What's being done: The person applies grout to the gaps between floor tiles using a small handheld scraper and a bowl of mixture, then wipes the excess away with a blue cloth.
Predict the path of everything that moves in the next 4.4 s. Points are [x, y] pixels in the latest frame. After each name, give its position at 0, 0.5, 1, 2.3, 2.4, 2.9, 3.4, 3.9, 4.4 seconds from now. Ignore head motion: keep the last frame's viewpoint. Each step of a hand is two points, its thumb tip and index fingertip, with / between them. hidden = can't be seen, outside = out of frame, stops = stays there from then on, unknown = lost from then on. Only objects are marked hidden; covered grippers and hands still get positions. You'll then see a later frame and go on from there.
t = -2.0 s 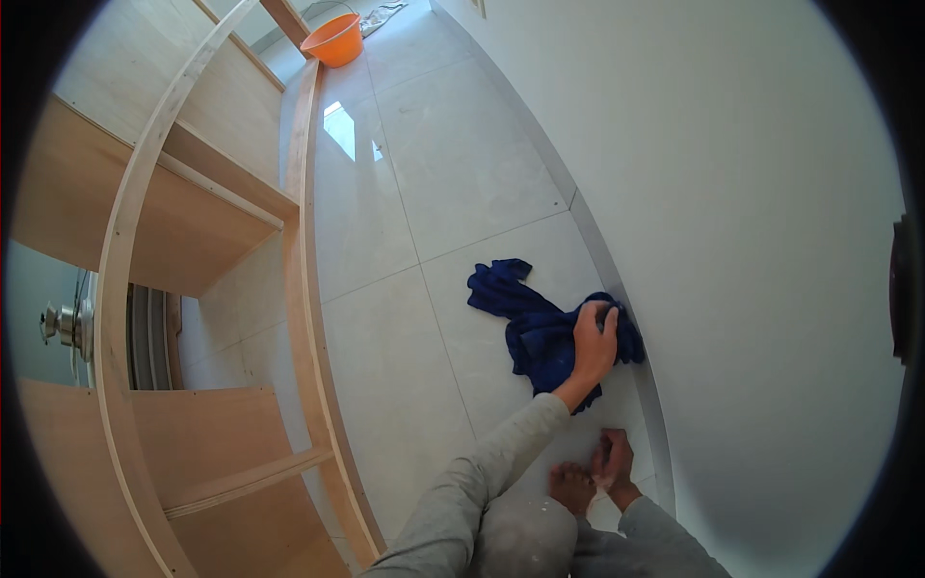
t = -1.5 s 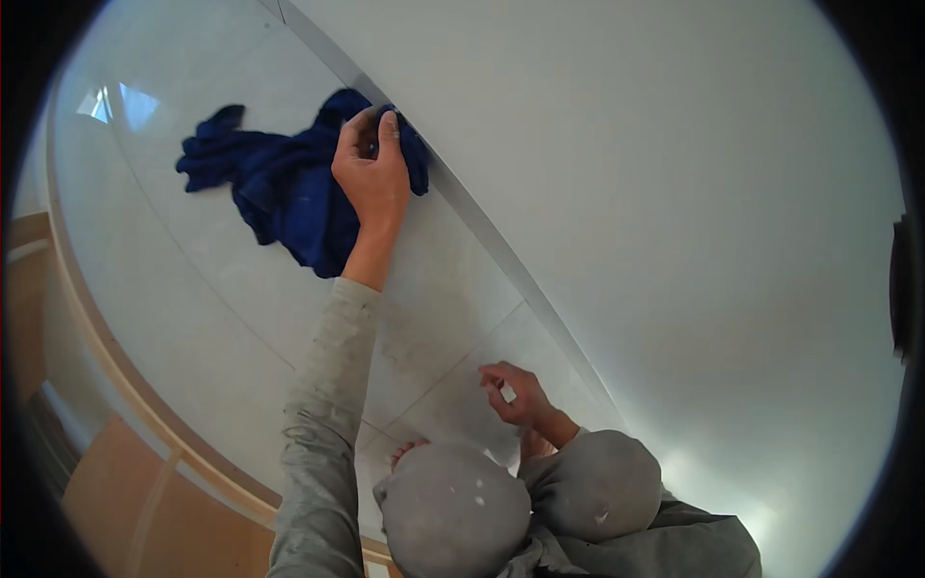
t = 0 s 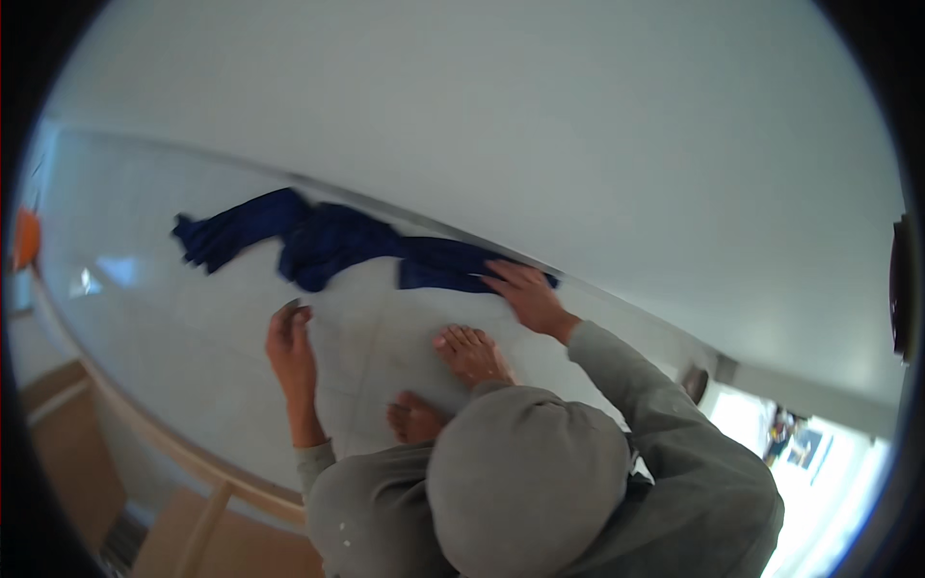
dark blue cloth: [340, 243] [298, 238] [246, 268] hidden hidden hidden hidden hidden hidden
left hand: [297, 314]/[298, 303] [272, 441]/[270, 428] [289, 574]/[292, 564] unknown
right hand: [511, 297]/[487, 278] [319, 294]/[295, 283] [270, 291]/[276, 299] unknown

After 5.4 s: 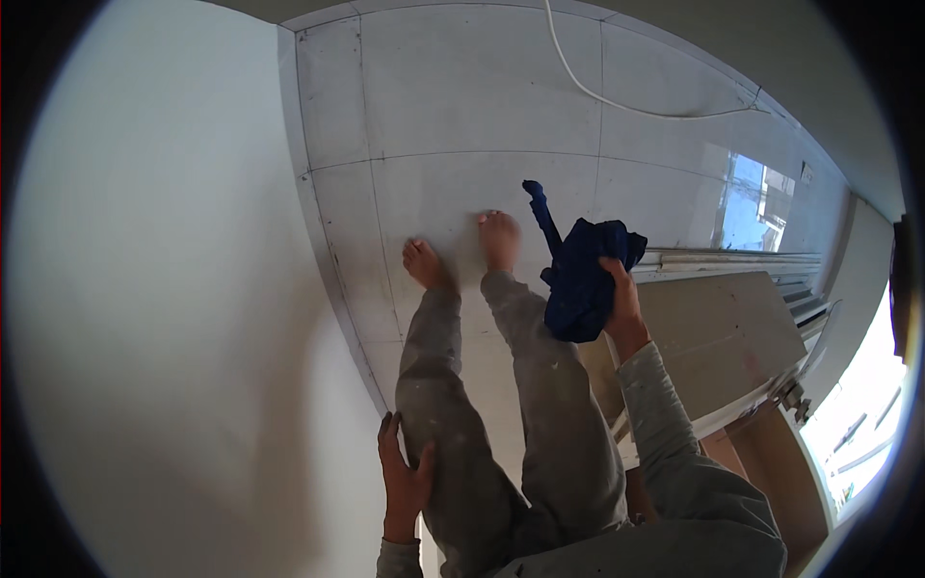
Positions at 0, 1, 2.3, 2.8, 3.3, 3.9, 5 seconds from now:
dark blue cloth: [581, 275] [525, 160] [400, 181] [376, 157] [475, 171] [510, 162] [525, 187]
left hand: [426, 445]/[397, 416] [365, 337]/[339, 291] [378, 317]/[369, 314] [391, 340]/[360, 300] [377, 344]/[353, 305] unknown
right hand: [603, 258]/[588, 247] [518, 170]/[551, 136] [373, 169]/[352, 156] [377, 154]/[358, 138] [476, 182]/[486, 153] [513, 175]/[524, 146] [544, 193]/[552, 164]

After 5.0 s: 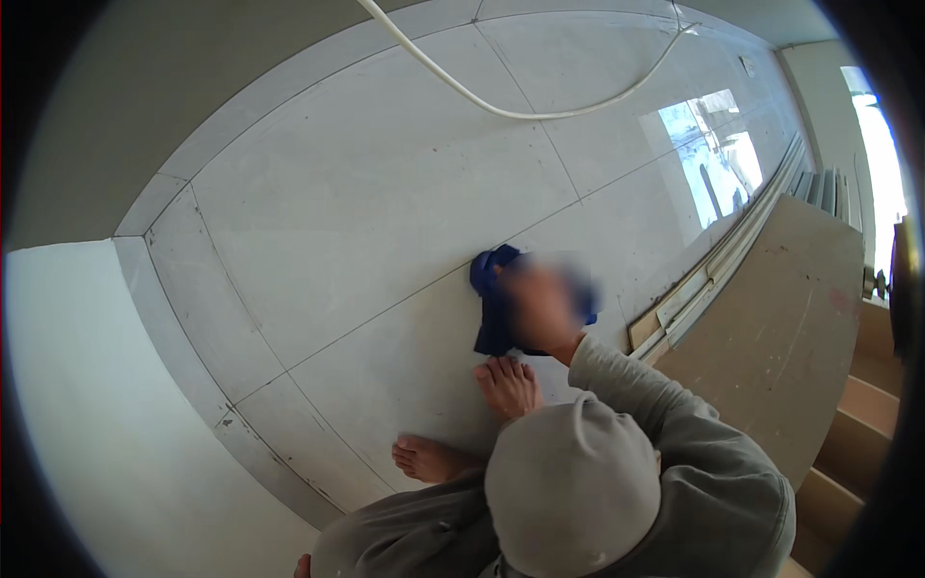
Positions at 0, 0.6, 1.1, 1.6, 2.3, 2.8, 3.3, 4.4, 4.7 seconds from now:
dark blue cloth: [506, 301] [426, 196] [379, 189] [350, 158] [315, 295] [268, 248] [239, 247] [251, 214] [279, 349]
right hand: [536, 293]/[524, 249] [354, 207]/[347, 162] [370, 193]/[376, 143] [291, 136]/[294, 110] [275, 356]/[268, 344] [237, 239]/[229, 191] [238, 295]/[196, 268] [222, 204]/[190, 178] [285, 337]/[240, 337]

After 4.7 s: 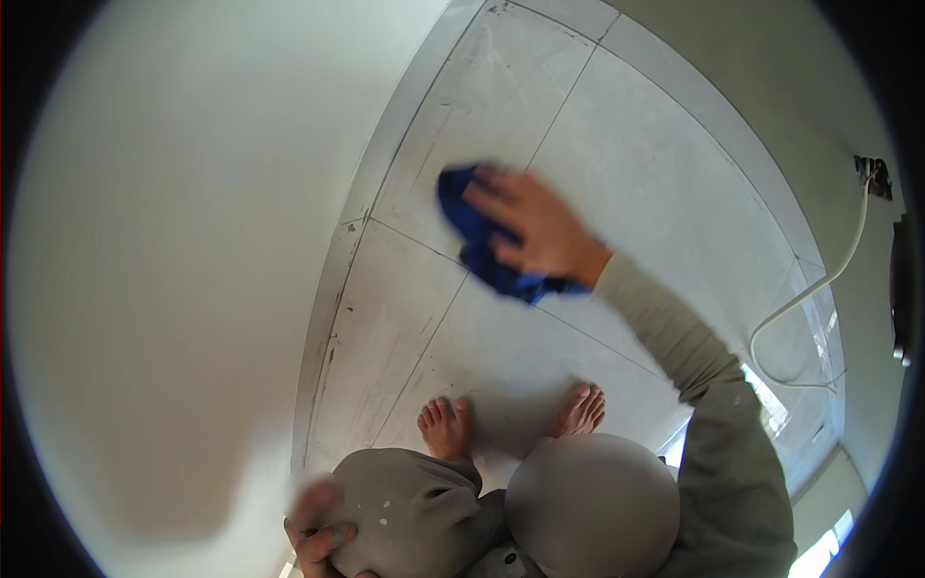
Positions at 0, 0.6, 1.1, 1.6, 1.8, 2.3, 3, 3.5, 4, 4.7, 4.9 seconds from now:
dark blue cloth: [488, 246] [532, 251] [552, 121] [502, 161] [473, 248] [436, 359] [481, 145] [451, 188] [432, 368] [443, 313] [471, 325]
left hand: [377, 574]/[348, 532] outside/[340, 519] [367, 564]/[352, 497] [359, 554]/[340, 484] [374, 557]/[345, 513] [299, 510]/[291, 481] [484, 302]/[482, 266] [392, 321]/[390, 306] [337, 382]/[333, 369] [441, 318]/[405, 282] [476, 345]/[452, 305]
right hand: [501, 244]/[474, 192] [550, 239]/[565, 193] [542, 66]/[549, 26] [445, 158]/[436, 117] [399, 276]/[383, 236] [406, 386]/[386, 357] [479, 141]/[486, 82] [416, 206]/[408, 164] [411, 420]/[399, 406] [419, 273]/[414, 238] [473, 309]/[469, 271]

